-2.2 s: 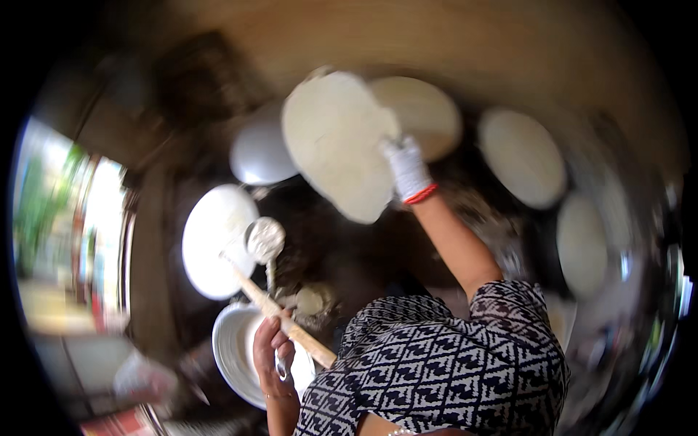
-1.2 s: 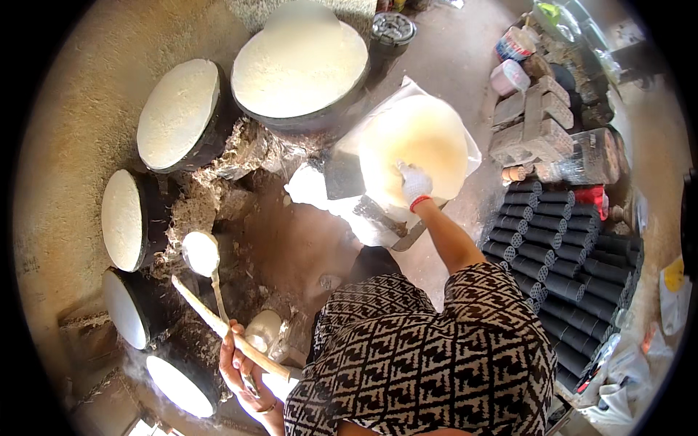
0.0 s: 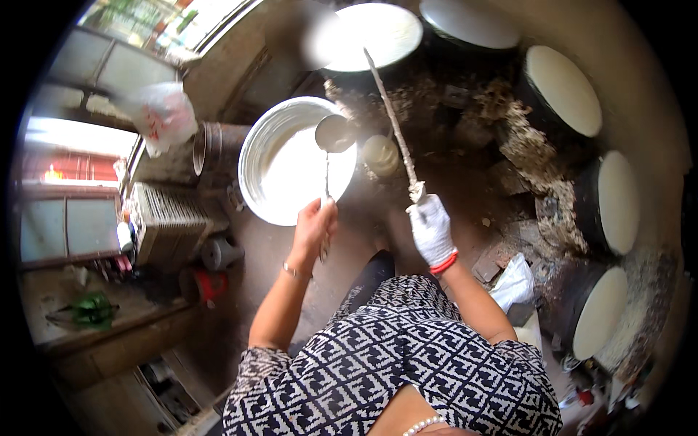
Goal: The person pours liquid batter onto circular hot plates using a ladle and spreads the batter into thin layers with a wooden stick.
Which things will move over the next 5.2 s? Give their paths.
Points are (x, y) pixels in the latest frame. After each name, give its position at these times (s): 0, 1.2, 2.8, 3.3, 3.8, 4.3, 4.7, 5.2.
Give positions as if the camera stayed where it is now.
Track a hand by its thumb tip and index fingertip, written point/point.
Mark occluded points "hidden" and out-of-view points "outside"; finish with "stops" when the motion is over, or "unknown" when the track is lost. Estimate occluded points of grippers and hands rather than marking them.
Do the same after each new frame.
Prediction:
metal ladle: (327, 169) (301, 196) (259, 167) (439, 41) (497, 14) outside outside outside
wooden spreading stick: (395, 125) (338, 186) (358, 129) (503, 62) (527, 46) (506, 34) (503, 28) (507, 33)
left hand: (334, 202)/(336, 208) (304, 212)/(305, 216) (261, 187)/(267, 188) (422, 51)/(433, 58) (494, 20)/(494, 25) (470, 2)/(468, 2) outside outside
right hand: (414, 210)/(413, 201) (351, 198)/(344, 188) (398, 180)/(400, 183) (506, 109)/(508, 105) (534, 79)/(535, 77) (510, 65)/(512, 64) (497, 48)/(501, 46) (494, 46)/(498, 41)

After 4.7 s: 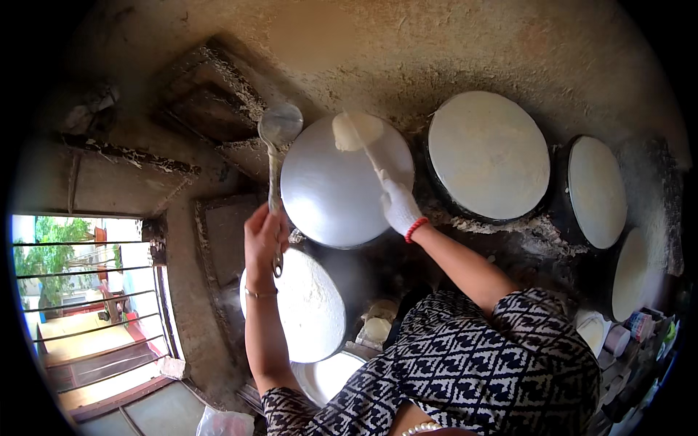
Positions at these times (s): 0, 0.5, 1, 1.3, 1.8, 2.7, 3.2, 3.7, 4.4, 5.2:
metal ladle: (273, 174) (262, 227) (267, 273) (264, 291) (267, 316) (293, 325) (317, 334) (311, 339) (301, 401) (305, 389)
wooden spreading stick: (368, 153) (377, 154) (332, 161) (328, 163) (350, 175) (313, 161) (330, 197) (374, 189) (356, 236) (358, 223)
left hand: (272, 210)/(279, 204) (268, 266)/(277, 258) (277, 311)/(284, 303) (276, 330)/(281, 320) (283, 350)/(287, 340) (319, 360)/(322, 348) (349, 364)/(350, 352) (340, 369)/(340, 357) (322, 421)/(323, 411) (325, 413)/(327, 401)
right hand: (388, 195)/(388, 184) (382, 196)/(380, 180) (368, 191)/(362, 183) (367, 188)/(359, 179) (380, 190)/(371, 183) (358, 167)/(353, 167) (373, 170)/(365, 173) (424, 164)/(417, 165) (371, 260)/(371, 267) (393, 253)/(385, 237)

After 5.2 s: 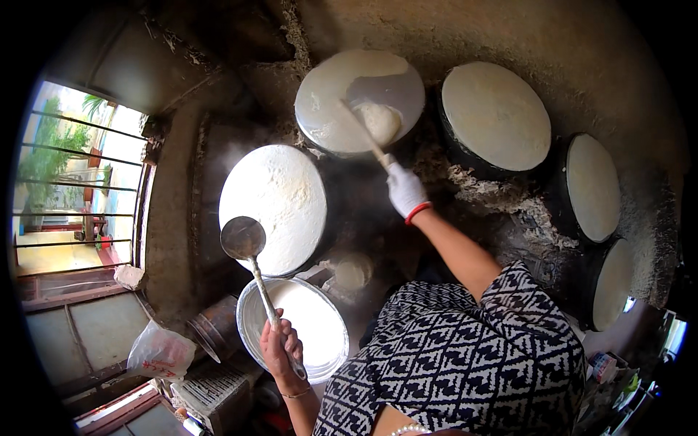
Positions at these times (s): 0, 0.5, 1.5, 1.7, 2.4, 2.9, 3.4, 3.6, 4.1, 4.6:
metal ladle: (262, 286) (284, 263) (323, 183) (328, 174) (307, 164) (319, 130) (325, 118) (324, 104) (345, 223) (387, 255)
wooden spreading stick: (368, 135) (399, 112) (401, 86) (411, 77) (381, 95) (413, 92) (398, 111) (369, 111) (354, 93) (358, 120)
left hand: (274, 322)/(280, 310) (298, 307)/(304, 295) (337, 228)/(342, 219) (338, 219)/(345, 211) (302, 198)/(315, 195) (323, 146)/(330, 154) (321, 143)/(336, 135) (311, 136)/(333, 126) (348, 261)/(363, 250) (397, 284)/(407, 276)
right hand: (393, 174)/(389, 155) (429, 147)/(424, 131) (422, 115)/(423, 114) (425, 110)/(425, 108) (407, 125)/(408, 123) (424, 142)/(425, 121) (414, 146)/(414, 139) (398, 149)/(396, 143) (391, 120)/(388, 118) (398, 124)/(397, 123)

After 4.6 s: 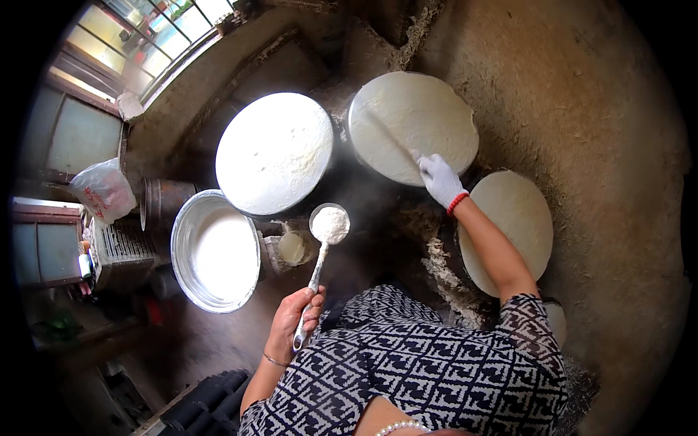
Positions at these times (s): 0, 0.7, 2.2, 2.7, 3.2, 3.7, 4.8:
metal ladle: (321, 262) (329, 263) (419, 408) (403, 379) (407, 388) (400, 376) (432, 409)
wooden spreading stick: (393, 138) (414, 152) (361, 409) (358, 384) (366, 396) (354, 385) (395, 415)
thin round pancake: (487, 427) (487, 427) (487, 427) (487, 427) (471, 422) outside outside
left hand: (310, 289)/(322, 290) (316, 290)/(326, 292) (359, 414)/(379, 407) (357, 384)/(367, 385) (364, 398)/(374, 394) (353, 388)/(363, 383) (395, 416)/(401, 410)
right hand: (420, 168)/(420, 167) (423, 186)/(421, 184) (416, 415)/(430, 423) outside outside outside (363, 425)/(367, 424)

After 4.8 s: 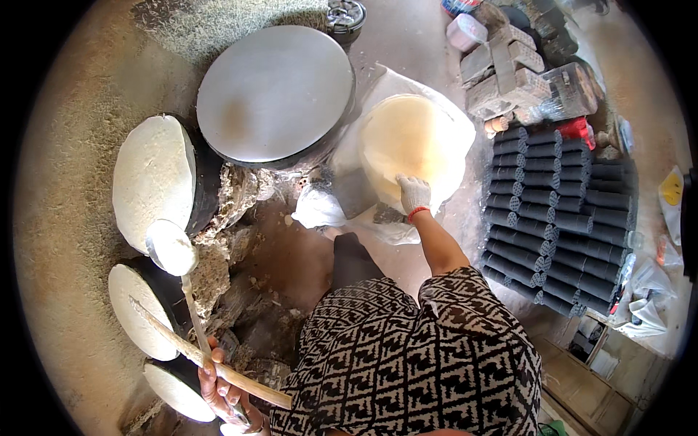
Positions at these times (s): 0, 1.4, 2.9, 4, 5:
metal ladle: (192, 303) (378, 387) outside (370, 435) (278, 89)
wooden spreading stick: (205, 362) (341, 387) (348, 410) (297, 407) (358, 64)
thin round pancake: (412, 150) hidden hidden hidden (415, 125)
left hand: (203, 364)/(212, 338) (387, 379)/(388, 379) (406, 433)/(401, 429) (380, 431)/(379, 428) (258, 128)/(280, 123)
right hand: (403, 181)/(400, 177) (342, 373)/(340, 379) (343, 399)/(346, 406) (325, 380)/(322, 382) (400, 111)/(397, 109)

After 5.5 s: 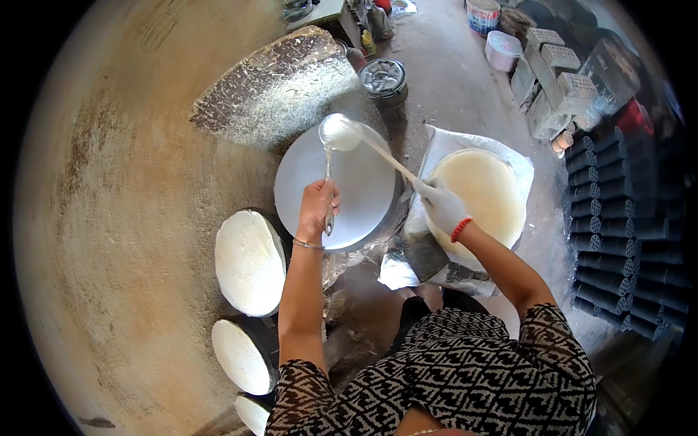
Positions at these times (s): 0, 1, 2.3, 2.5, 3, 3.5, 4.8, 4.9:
metal ladle: (328, 166) (250, 173) (310, 311) (315, 326) (334, 339) (343, 346) (326, 372) (324, 377)
wooden spreading stick: (387, 157) (343, 164) (321, 161) (332, 152) (314, 152) (313, 197) (284, 228) (299, 236)
left hand: (333, 180)/(337, 187) (249, 199)/(257, 195) (306, 344)/(314, 339) (317, 354)/(324, 350) (340, 362)/(347, 359) (351, 366)/(359, 363) (328, 389)/(336, 387) (326, 393)/(333, 391)
right hand: (424, 198)/(415, 186) (363, 205)/(361, 187) (357, 192)/(345, 179) (366, 188)/(352, 179) (352, 172)/(339, 165) (366, 189)/(347, 188) (302, 264)/(303, 268) (307, 267)/(307, 271)

